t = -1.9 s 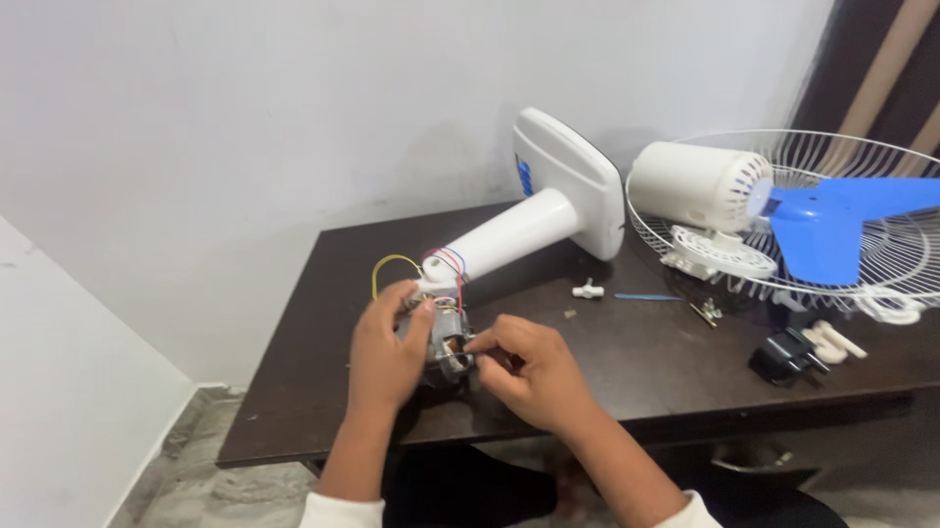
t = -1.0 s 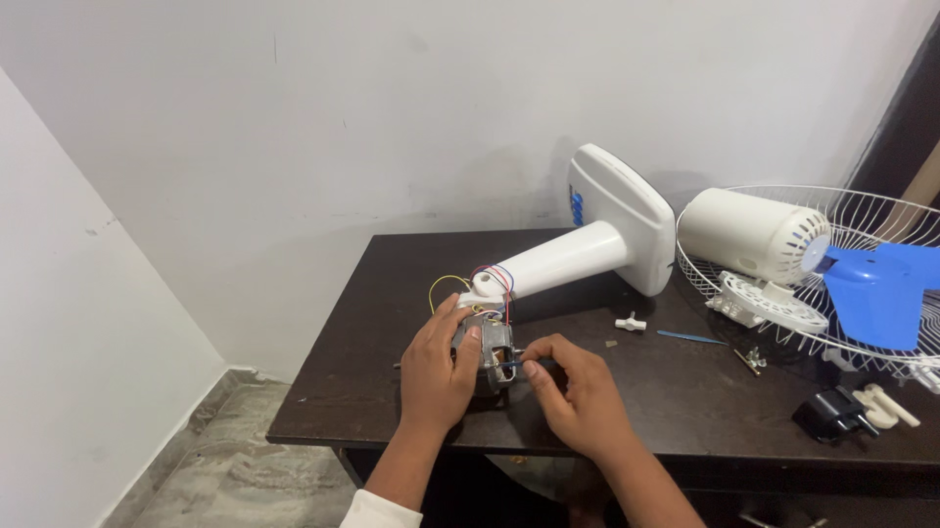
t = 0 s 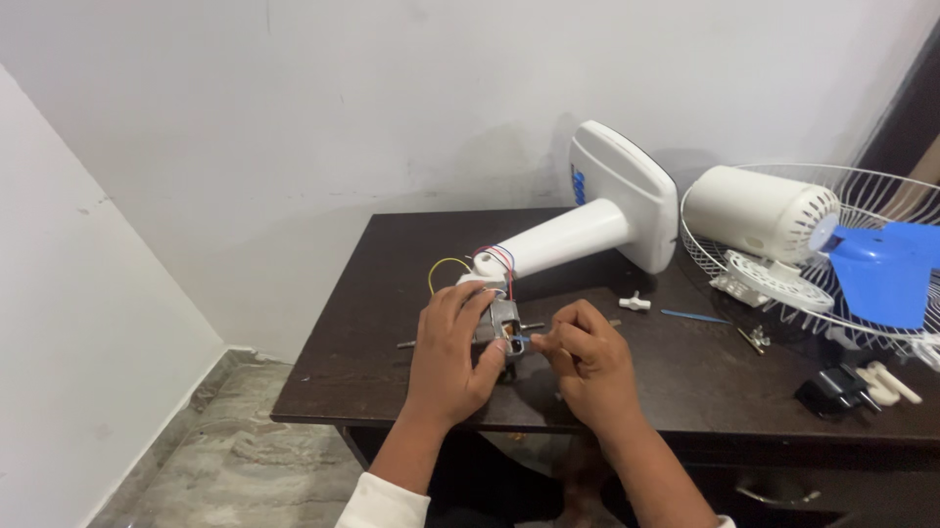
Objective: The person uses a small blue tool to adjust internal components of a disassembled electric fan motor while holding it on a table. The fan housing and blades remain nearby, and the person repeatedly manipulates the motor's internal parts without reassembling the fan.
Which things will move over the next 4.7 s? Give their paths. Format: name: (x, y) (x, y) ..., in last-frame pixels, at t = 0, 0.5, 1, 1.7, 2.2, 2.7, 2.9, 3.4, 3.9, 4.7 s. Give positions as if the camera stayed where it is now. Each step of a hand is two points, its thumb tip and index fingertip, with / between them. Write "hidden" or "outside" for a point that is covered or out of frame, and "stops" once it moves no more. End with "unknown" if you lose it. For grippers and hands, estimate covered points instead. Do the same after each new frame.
small blue tool: (523, 339) (527, 343) (526, 341) (528, 329) (542, 337) (554, 344) (544, 323) (554, 349) (552, 346) (549, 341)
left hand: (499, 347)/(489, 298) (507, 354)/(497, 299) (509, 356)/(501, 298) (507, 355)/(499, 299) (507, 353)/(497, 294) (509, 349)/(496, 290) (508, 347)/(492, 284) (501, 357)/(481, 280) (496, 350)/(480, 281) (513, 347)/(491, 294)
right hand: (533, 340)/(544, 344) (533, 334)/(536, 336) (524, 341)/(527, 346) (552, 334)/(541, 327) (550, 342)/(552, 333) (543, 345)/(552, 336) (558, 327)/(557, 313) (510, 338)/(514, 323) (508, 335)/(513, 325) (568, 314)/(571, 307)

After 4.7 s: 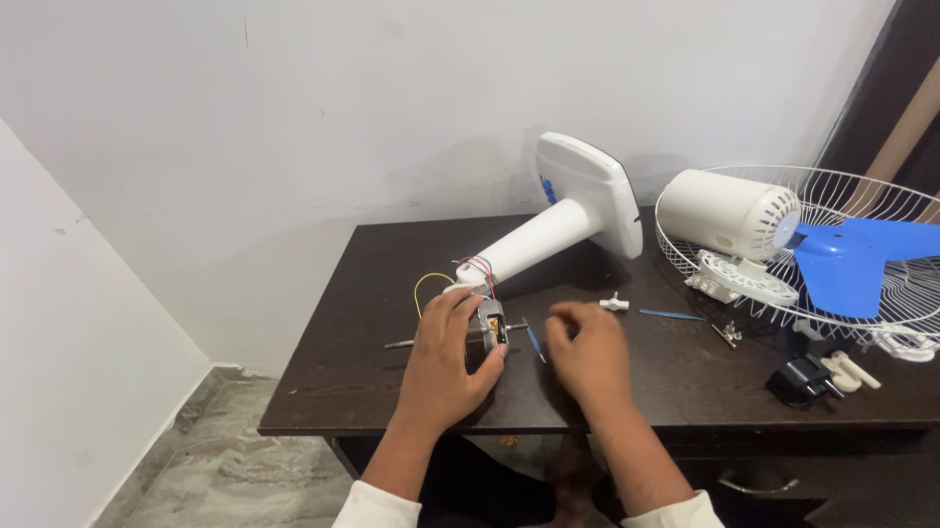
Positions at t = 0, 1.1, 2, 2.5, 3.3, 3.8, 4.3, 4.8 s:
small blue tool: (535, 342) (532, 374) (527, 357) (516, 347) (522, 358) (521, 360) (516, 360) (503, 360)
metal fan motor with wires: (479, 327) (476, 322) (479, 331) (481, 341) stops
left hand: (499, 349)/(476, 298) (496, 343)/(462, 286) (500, 364)/(473, 295) (499, 375)/(474, 295) (497, 378)/(481, 298) stops
right hand: (551, 314)/(554, 307) (561, 450)/(541, 382) (546, 364)/(535, 364) (537, 347)/(514, 342) (545, 357)/(520, 353) (546, 363)/(524, 354) (532, 364)/(514, 357) (541, 384)/(518, 356)

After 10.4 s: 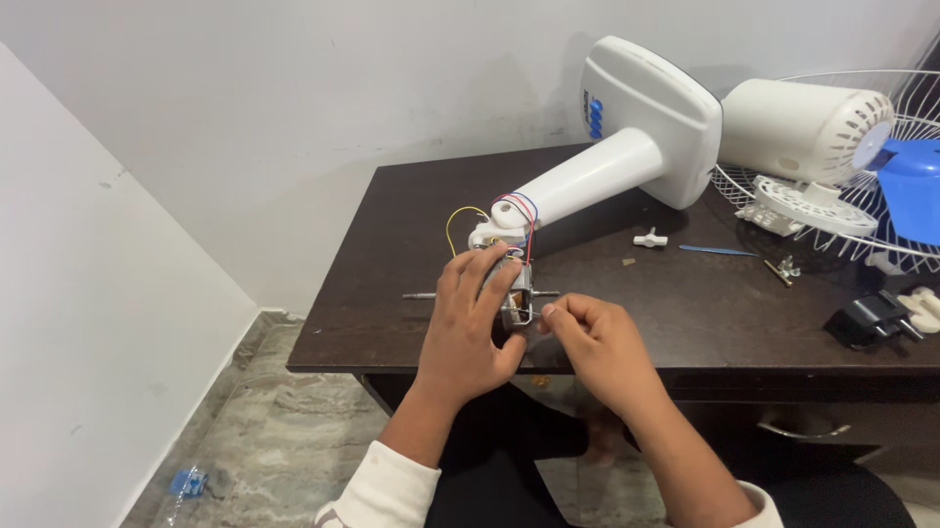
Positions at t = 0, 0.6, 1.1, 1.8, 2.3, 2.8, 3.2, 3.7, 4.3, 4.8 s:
right hand: (551, 311)/(542, 331) (544, 316)/(537, 326) (549, 305)/(537, 315) (540, 318)/(532, 321) (539, 323)/(530, 307) (553, 303)/(539, 325) (546, 311)/(536, 333) (543, 317)/(543, 325) (540, 330)/(535, 311) (543, 312)/(545, 317)

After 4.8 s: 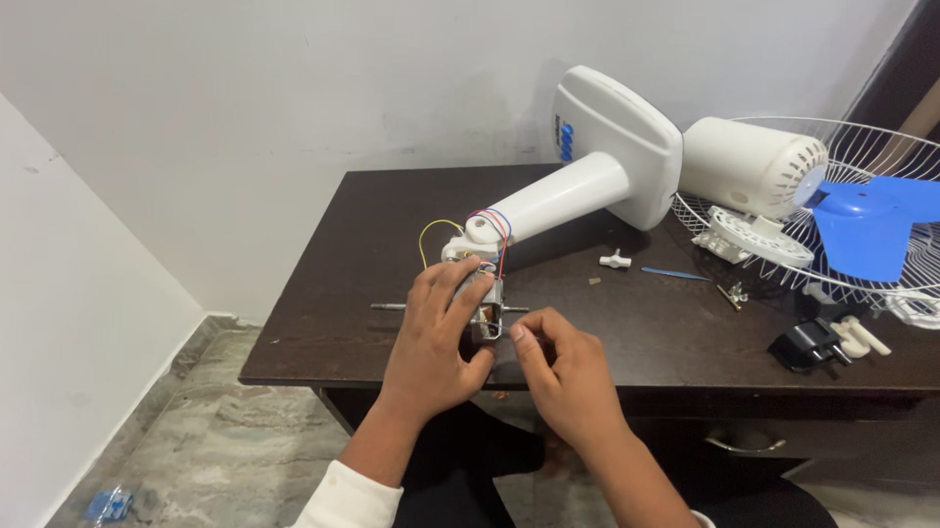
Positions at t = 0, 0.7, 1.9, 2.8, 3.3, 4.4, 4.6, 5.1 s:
small blue tool: (501, 330) (503, 329) (508, 330) (504, 328) (508, 330) (501, 319) (498, 321) (509, 289)
left hand: (484, 349)/(489, 279) (487, 348)/(488, 276) (488, 348)/(489, 277) (487, 352)/(493, 280) (486, 349)/(491, 281) (486, 347)/(492, 276) (486, 345)/(491, 276) (484, 329)/(489, 259)
right hand: (516, 327)/(517, 333) (518, 330)/(520, 345) (523, 324)/(524, 330) (517, 323)/(512, 346) (510, 320)/(512, 338) (517, 326)/(526, 321) (515, 331)/(516, 319) (525, 292)/(514, 290)

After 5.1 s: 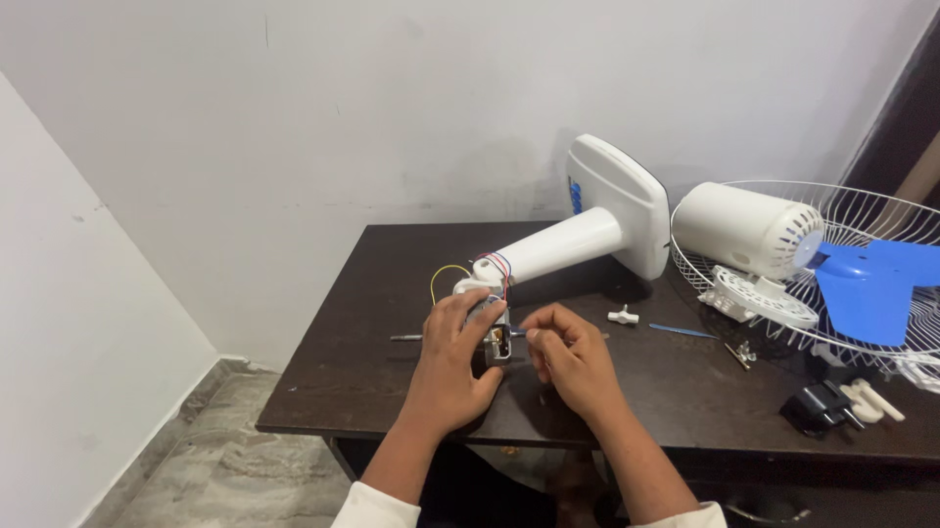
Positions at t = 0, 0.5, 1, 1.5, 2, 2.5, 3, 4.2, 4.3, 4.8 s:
small blue tool: (520, 333) (515, 314) (514, 314) (513, 314) (514, 313) (515, 313) (521, 316) (527, 318) (527, 317) (528, 342)
left hand: (495, 370)/(502, 303) (499, 369)/(485, 290) (503, 370)/(498, 300) (501, 358)/(489, 294) (500, 366)/(484, 295) (502, 364)/(485, 295) (504, 366)/(486, 297) (504, 363)/(490, 299) stops
right hand: (535, 336)/(525, 333) (518, 343)/(512, 339) (503, 339)/(512, 341) (502, 345)/(507, 343) (499, 344)/(506, 333) (502, 346)/(504, 335) (505, 344)/(505, 334) (505, 339)/(508, 337) (506, 341)/(509, 338) (501, 351)/(507, 339)

